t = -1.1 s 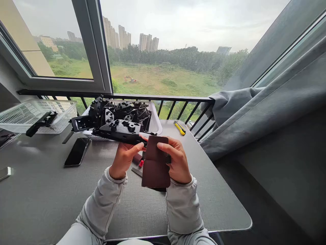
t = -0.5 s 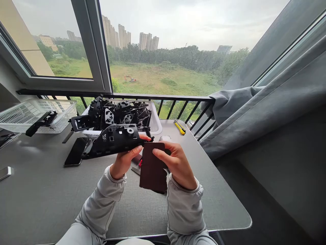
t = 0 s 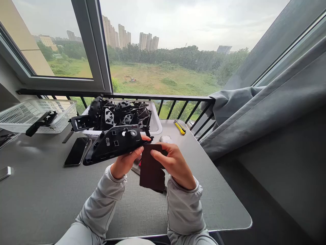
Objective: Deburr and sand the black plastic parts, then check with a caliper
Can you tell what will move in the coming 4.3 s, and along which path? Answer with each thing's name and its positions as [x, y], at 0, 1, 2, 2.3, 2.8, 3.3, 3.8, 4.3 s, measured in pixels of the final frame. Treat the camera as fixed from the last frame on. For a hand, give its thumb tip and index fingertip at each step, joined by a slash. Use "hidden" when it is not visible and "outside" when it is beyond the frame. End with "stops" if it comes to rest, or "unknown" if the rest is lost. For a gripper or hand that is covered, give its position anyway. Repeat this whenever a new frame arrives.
black plastic frame part: [115, 144] [113, 142] [116, 139] [119, 139] [128, 132] [116, 125] [118, 122] [124, 124]
folded brown sandpaper sheet: [152, 167] [151, 166] [165, 167] [166, 162] [152, 164] [151, 167] [153, 169] [153, 165]
left hand: [142, 145]/[149, 139] [136, 142]/[149, 140] [138, 142]/[142, 140] [139, 141]/[142, 134] [143, 140]/[140, 131] [138, 135]/[133, 133] [142, 138]/[139, 134] [140, 136]/[136, 130]
right hand: [151, 151]/[151, 157] [152, 149]/[150, 153] [158, 155]/[159, 148] [149, 161]/[155, 143] [155, 144]/[151, 145] [151, 150]/[150, 155] [151, 152]/[150, 156] [153, 147]/[152, 151]

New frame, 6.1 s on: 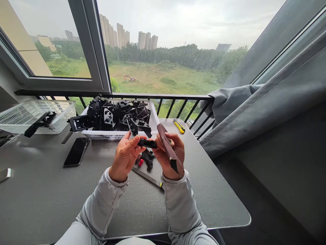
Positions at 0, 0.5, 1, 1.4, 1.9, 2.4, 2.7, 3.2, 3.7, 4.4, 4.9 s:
black plastic frame part: [140, 136] [139, 137] [143, 128] [133, 144] [136, 144] [137, 144] [137, 144] [138, 144] [137, 144] [137, 148] [137, 149]
folded brown sandpaper sheet: [169, 149] [163, 153] [156, 165] [150, 176] [147, 159] [148, 169] [150, 163] [151, 163] [151, 160] [152, 175] [153, 166]
left hand: [140, 135]/[137, 130] [148, 143]/[140, 140] [141, 147]/[134, 121] [126, 129]/[120, 122] [130, 134]/[128, 128] [132, 133]/[132, 139] [136, 135]/[135, 139] [138, 135]/[137, 139] [139, 135]/[137, 139] [134, 132]/[133, 135] [137, 134]/[132, 133]

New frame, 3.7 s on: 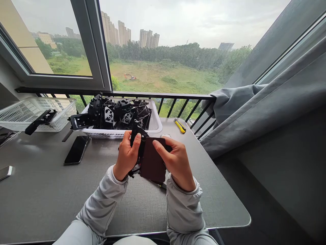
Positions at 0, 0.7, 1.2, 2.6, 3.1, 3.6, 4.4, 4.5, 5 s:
black plastic frame part: [139, 143] [138, 147] [138, 148] [123, 143] [127, 152] [132, 160] [124, 170] [125, 172] [121, 168]
folded brown sandpaper sheet: [153, 160] [154, 174] [155, 166] [151, 164] [128, 182] stops
black-handled deburring knife: [148, 163] [148, 163] [148, 163] [148, 163] [148, 163] [148, 163] [150, 151] [145, 156] [128, 179]
left hand: [140, 134]/[138, 138] [135, 131]/[134, 134] [138, 133]/[134, 132] [108, 122]/[111, 129] [112, 131]/[123, 135] unknown
right hand: [154, 141]/[161, 153] [146, 151]/[150, 158] [152, 143]/[153, 151] [146, 147]/[158, 154] [136, 147]/[134, 155] [129, 171]/[129, 174] [152, 154]/[148, 149] [148, 157]/[144, 151] [131, 180]/[122, 176]

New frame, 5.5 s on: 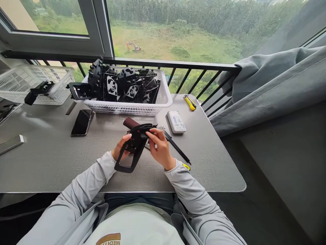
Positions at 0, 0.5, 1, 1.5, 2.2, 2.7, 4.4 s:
black plastic frame part: [133, 146] [130, 142] [130, 143] [132, 148] [138, 152] [135, 157] [135, 147]
black-handled deburring knife: [151, 140] [135, 154] [131, 160] [154, 140] [158, 134] [150, 144] [141, 150]
left hand: [131, 133]/[139, 136] [127, 130]/[139, 135] [130, 132]/[138, 131] [133, 135]/[143, 136] [137, 136]/[145, 135] [137, 138]/[144, 139] [132, 131]/[141, 137]
right hand: [150, 139]/[141, 134] [135, 157]/[128, 156] [132, 163]/[126, 163] [153, 137]/[147, 132] [156, 137]/[154, 125] [148, 145]/[141, 135] [141, 151]/[135, 149]

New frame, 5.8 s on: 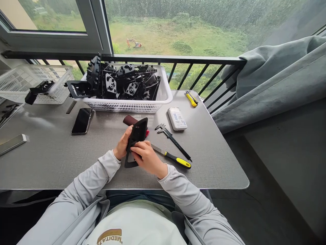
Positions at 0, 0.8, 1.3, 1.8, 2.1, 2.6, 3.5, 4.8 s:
black plastic frame part: [135, 142] [129, 136] [130, 137] [134, 141] [137, 146] [140, 149] [142, 147] [133, 161]
black-handled deburring knife: [137, 152] [135, 157] [129, 161] [141, 147] [154, 140] [157, 135] [152, 144] [155, 151]
left hand: [132, 126]/[141, 128] [121, 121]/[136, 127] [122, 122]/[136, 127] [128, 125]/[140, 127] [134, 130]/[141, 129] [139, 135]/[145, 131] [144, 145]/[143, 127] [140, 143]/[144, 140]
right hand: [132, 151]/[128, 151] [136, 157]/[129, 160] [132, 160]/[123, 160] [141, 144]/[134, 141] [149, 140]/[144, 133] [154, 135]/[151, 128] [147, 140]/[145, 143] [150, 149]/[142, 151]

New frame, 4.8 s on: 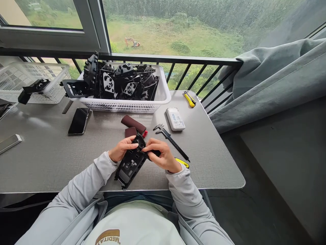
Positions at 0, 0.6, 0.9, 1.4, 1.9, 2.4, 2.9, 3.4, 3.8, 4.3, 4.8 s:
black plastic frame part: [131, 162] [130, 159] [130, 163] [130, 160] [129, 158] [131, 155] [130, 153] [132, 155] [131, 151] [131, 151] [131, 155]
black-handled deburring knife: [153, 152] [152, 151] [151, 148] [153, 146] [151, 150] [148, 148] [148, 146] [150, 146] [146, 153] [147, 151] [150, 147]
left hand: [139, 144]/[142, 141] [137, 143]/[141, 139] [139, 147]/[143, 143] [136, 141]/[140, 137] [137, 139]/[139, 136] [135, 134]/[134, 133] [133, 134]/[133, 132] [135, 134]/[134, 133] [129, 128]/[131, 129] [130, 130]/[132, 129] [134, 133]/[134, 133]
right hand: [148, 150]/[140, 153] [148, 147]/[140, 147] [146, 146]/[139, 145] [148, 144]/[142, 144] [143, 147]/[139, 148] [143, 145]/[138, 145] [142, 144]/[140, 144] [143, 144]/[141, 145] [139, 150]/[137, 151] [139, 149]/[138, 152] [143, 145]/[141, 146]

